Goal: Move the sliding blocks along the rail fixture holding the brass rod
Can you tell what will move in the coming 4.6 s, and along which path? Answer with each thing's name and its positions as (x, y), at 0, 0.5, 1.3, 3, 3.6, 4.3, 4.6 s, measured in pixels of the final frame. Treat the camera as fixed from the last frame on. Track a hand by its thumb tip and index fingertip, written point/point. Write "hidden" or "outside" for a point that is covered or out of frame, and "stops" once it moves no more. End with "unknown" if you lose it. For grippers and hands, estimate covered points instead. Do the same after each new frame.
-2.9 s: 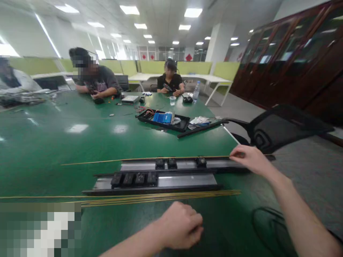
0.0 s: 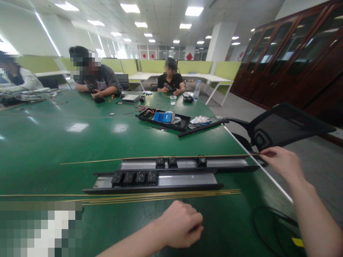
right hand: (260, 155)/(262, 155) (272, 154)/(273, 154) (280, 156)/(289, 154) (281, 153)/(291, 151) (244, 151)/(243, 147) (210, 157)/(207, 160) (209, 158)/(206, 159)

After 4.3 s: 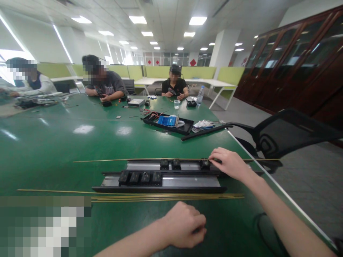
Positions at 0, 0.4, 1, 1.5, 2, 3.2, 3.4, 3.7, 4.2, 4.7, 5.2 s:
left hand: (202, 233)/(196, 230) (203, 234)/(195, 230) (188, 239)/(180, 231) (184, 236)/(177, 230) (192, 233)/(185, 229) (197, 230)/(191, 227) stops

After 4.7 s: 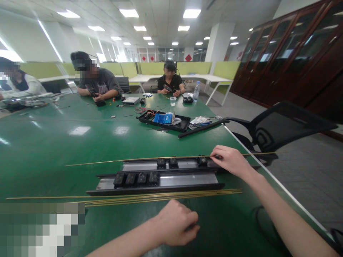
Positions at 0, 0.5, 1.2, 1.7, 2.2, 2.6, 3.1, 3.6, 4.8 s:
right hand: (214, 156)/(213, 159) (215, 156)/(214, 158) (216, 156)/(216, 158) (217, 156)/(217, 158) (218, 156)/(218, 158) (220, 156)/(219, 158) (220, 156)/(220, 158) (219, 156)/(220, 158) (225, 157)/(225, 158)

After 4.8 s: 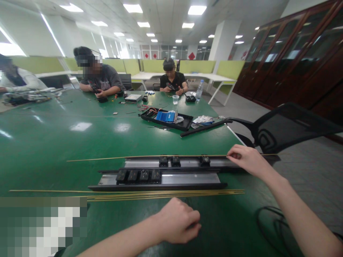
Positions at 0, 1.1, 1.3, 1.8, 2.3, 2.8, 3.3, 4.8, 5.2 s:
right hand: (229, 156)/(229, 158) (236, 156)/(238, 158) (236, 156)/(238, 158) (238, 156)/(240, 157) (244, 156)/(247, 157) (248, 156)/(250, 157) (253, 156)/(255, 157) (270, 153)/(276, 154) (278, 153)/(283, 154)

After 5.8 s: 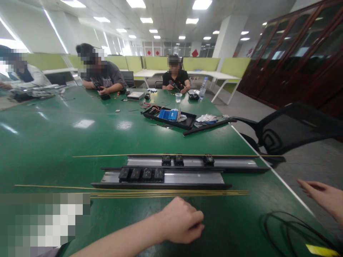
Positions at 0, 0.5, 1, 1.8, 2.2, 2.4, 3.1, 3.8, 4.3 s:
right hand: (297, 176)/(302, 182) (294, 166)/(306, 180) (256, 151)/(258, 150) (216, 155)/(214, 157) (216, 154)/(215, 158) (215, 155)/(214, 157) (216, 155)/(214, 157) (217, 155)/(216, 157) (219, 156)/(218, 158)

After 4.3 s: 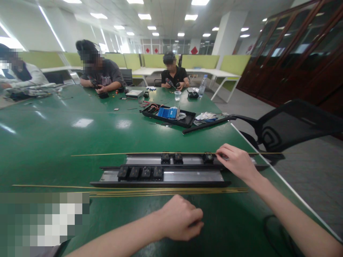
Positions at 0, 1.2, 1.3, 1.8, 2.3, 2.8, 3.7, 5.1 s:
right hand: (219, 154)/(217, 156) (226, 154)/(225, 156) (226, 154)/(225, 156) (227, 154)/(226, 156) (229, 154)/(228, 156) (232, 155)/(231, 156) (242, 154)/(242, 155) (257, 155)/(258, 155)

